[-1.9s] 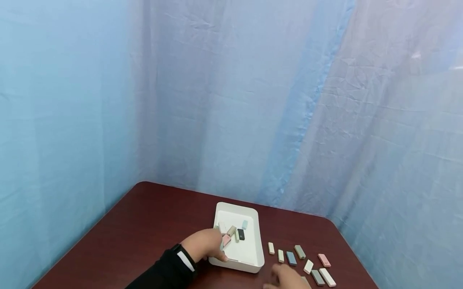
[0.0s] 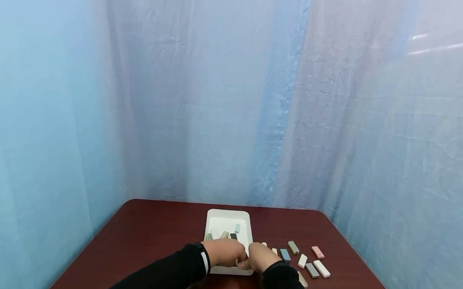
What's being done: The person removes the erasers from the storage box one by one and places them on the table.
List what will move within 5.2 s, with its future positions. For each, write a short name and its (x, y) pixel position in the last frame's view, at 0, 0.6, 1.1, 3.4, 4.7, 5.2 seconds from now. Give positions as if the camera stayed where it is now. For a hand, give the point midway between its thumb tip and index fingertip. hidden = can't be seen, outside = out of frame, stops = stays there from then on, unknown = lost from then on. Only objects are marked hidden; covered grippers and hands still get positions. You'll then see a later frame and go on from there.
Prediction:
left hand: (241, 265) (234, 259) (232, 245) (221, 245) (193, 239) (226, 251)

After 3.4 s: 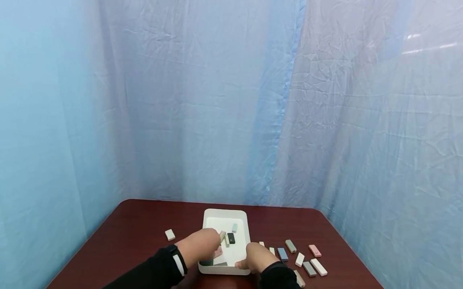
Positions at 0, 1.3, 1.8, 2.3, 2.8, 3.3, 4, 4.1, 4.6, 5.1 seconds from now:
left hand: (218, 245) (190, 239) (224, 251) (219, 262) (222, 258) (222, 248) (170, 226) (163, 230) (159, 237) unknown

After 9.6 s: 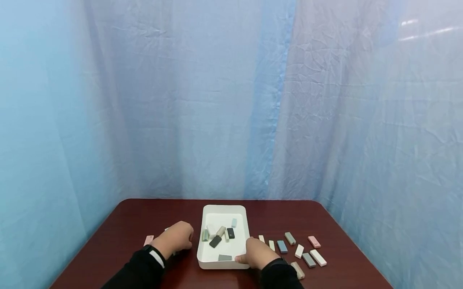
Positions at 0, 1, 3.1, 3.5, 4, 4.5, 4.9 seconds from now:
left hand: (190, 243) (217, 249) unknown

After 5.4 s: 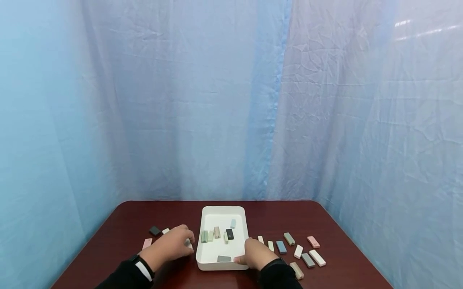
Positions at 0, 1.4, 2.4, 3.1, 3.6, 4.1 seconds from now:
long white eraser: (189, 244) (186, 260) stops
left hand: (195, 248) (196, 246) (214, 238) (206, 234) (155, 248) (165, 245)

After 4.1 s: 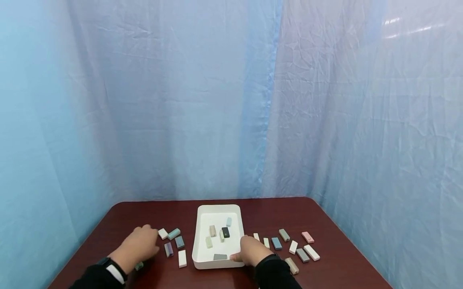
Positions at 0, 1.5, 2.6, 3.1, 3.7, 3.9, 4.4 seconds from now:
left hand: (161, 245) (215, 245) (166, 223) (224, 242) (216, 245) stops

